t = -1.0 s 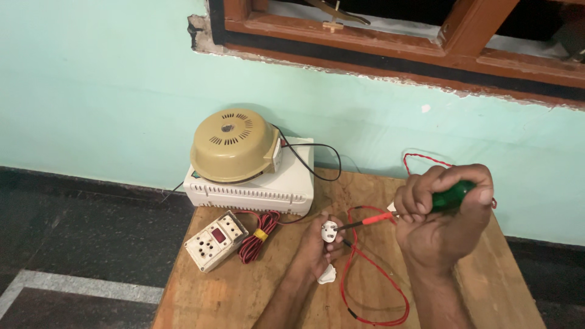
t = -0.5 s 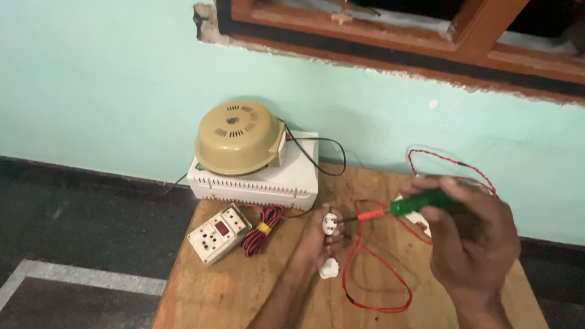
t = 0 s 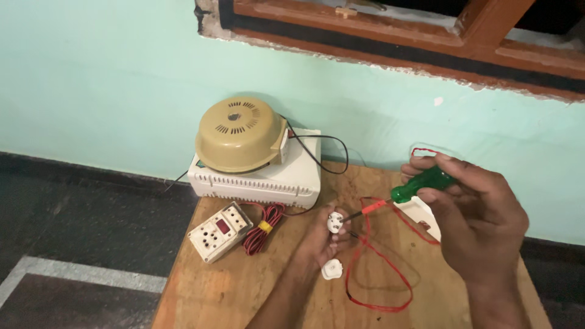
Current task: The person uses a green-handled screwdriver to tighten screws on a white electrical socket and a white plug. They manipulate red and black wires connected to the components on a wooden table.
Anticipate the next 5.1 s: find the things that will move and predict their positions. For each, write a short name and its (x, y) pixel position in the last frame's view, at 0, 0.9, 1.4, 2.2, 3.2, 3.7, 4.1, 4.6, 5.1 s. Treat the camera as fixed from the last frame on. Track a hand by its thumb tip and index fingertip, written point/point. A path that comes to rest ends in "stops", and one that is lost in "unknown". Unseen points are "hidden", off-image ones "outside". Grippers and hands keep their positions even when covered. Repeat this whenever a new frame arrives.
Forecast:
green-handled screwdriver: (400, 195) (401, 186) (399, 183) (420, 195) (410, 198) (392, 202) (392, 200) (385, 203) (382, 205)
right hand: (427, 191)/(440, 163) (421, 175)/(447, 160) (416, 177)/(445, 164) (442, 196)/(491, 184) (433, 197)/(474, 180) (415, 205)/(452, 190) (410, 202)/(439, 185) (403, 205)/(429, 185) (397, 207)/(426, 186)

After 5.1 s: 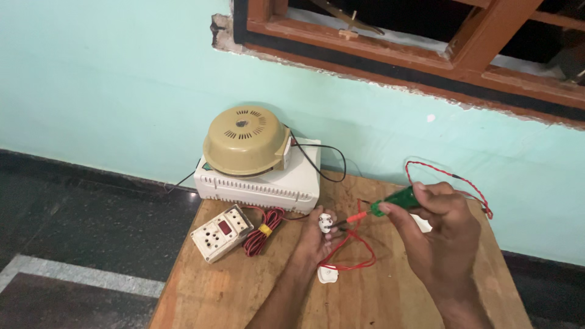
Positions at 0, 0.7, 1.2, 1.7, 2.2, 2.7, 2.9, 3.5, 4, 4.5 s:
green-handled screwdriver: (378, 209) (384, 209) (428, 207) (403, 205) (395, 209) (415, 204) (526, 241) (407, 306) (384, 220) (372, 245)
white plug with red wire: (325, 222) (325, 223) (327, 222) (327, 223) (326, 223) (326, 222) (335, 223) (285, 246) (336, 237) (341, 234)
white plug cover: (327, 274) (327, 274) (327, 274) (327, 274) (327, 274) (327, 274) (327, 274) (320, 271) (357, 215) (344, 232)
left hand: (320, 208)/(330, 220) (320, 207)/(331, 221) (321, 204)/(335, 218) (322, 205)/(334, 218) (322, 206)/(330, 217) (322, 204)/(332, 216) (338, 213)/(339, 214) (277, 247)/(284, 230) (336, 245)/(342, 223) (342, 241)/(344, 213)
right hand: (392, 211)/(418, 192) (400, 214)/(429, 198) (451, 206)/(506, 202) (421, 205)/(463, 192) (414, 209)/(448, 197) (439, 202)/(475, 188) (565, 205)/outside (326, 283)/(322, 260) (363, 224)/(373, 215) (350, 249)/(360, 242)

